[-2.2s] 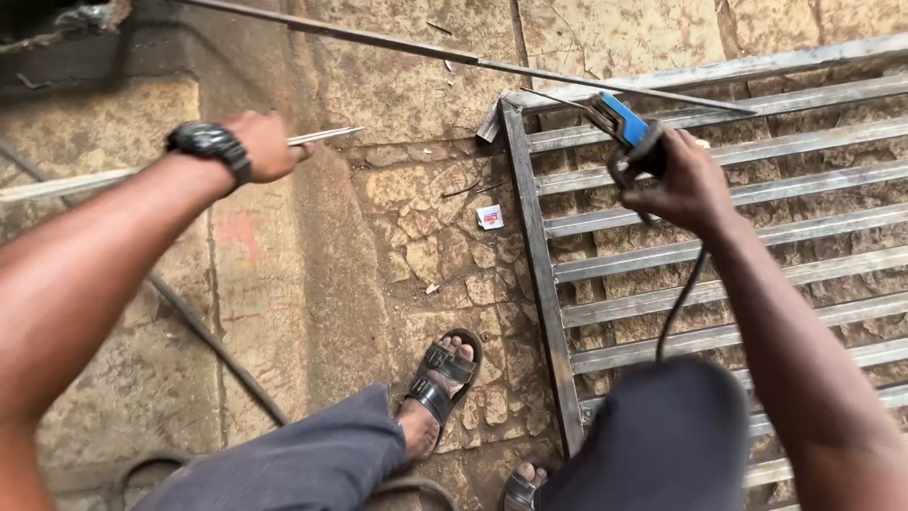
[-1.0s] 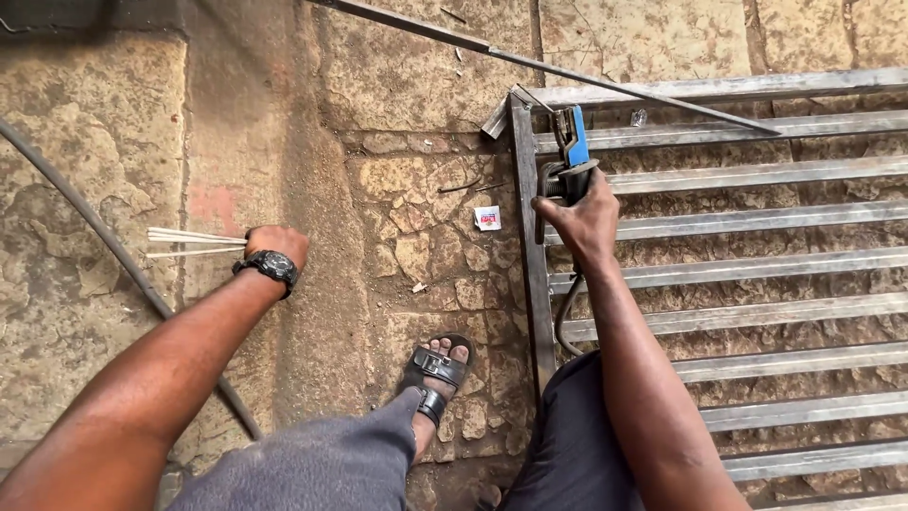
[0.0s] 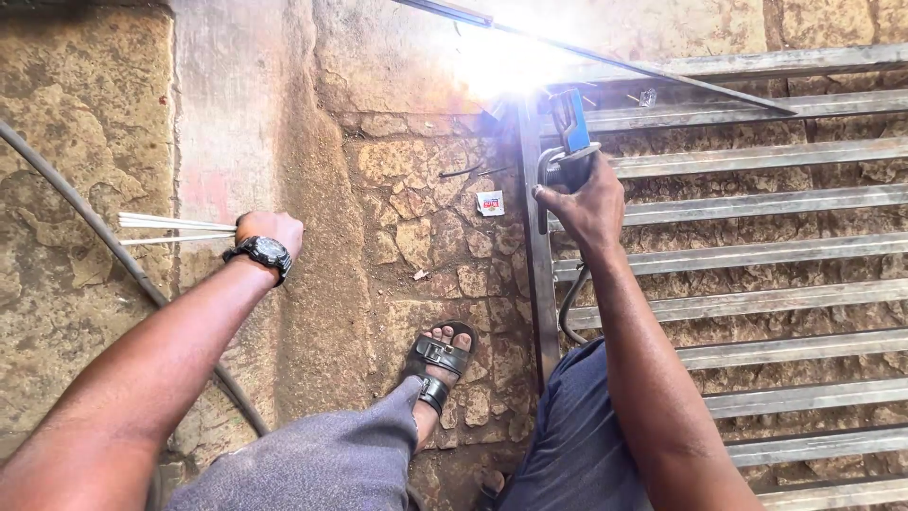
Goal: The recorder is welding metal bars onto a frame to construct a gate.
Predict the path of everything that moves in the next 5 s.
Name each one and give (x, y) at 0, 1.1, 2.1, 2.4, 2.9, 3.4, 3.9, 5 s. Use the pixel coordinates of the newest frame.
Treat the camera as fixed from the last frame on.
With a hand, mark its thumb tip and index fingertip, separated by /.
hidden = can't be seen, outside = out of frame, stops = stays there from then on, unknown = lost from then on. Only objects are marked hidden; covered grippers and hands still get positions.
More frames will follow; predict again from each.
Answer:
blue and black welding electrode holder: (575, 145) (543, 112) (535, 112) (539, 110) (536, 113) (540, 110) stops
bundle of white welding rods: (206, 229) (195, 271) stops
left hand: (285, 234)/(284, 239) (278, 262)/(274, 265) (273, 265)/(271, 267) (274, 270)/(270, 269) (275, 268)/(274, 266) stops
right hand: (538, 187)/(573, 158) (509, 158)/(544, 129) (509, 162)/(537, 129) (504, 158)/(538, 125) (511, 163)/(537, 134) (510, 162)/(539, 133) (514, 155)/(538, 132) (505, 151)/(536, 126)

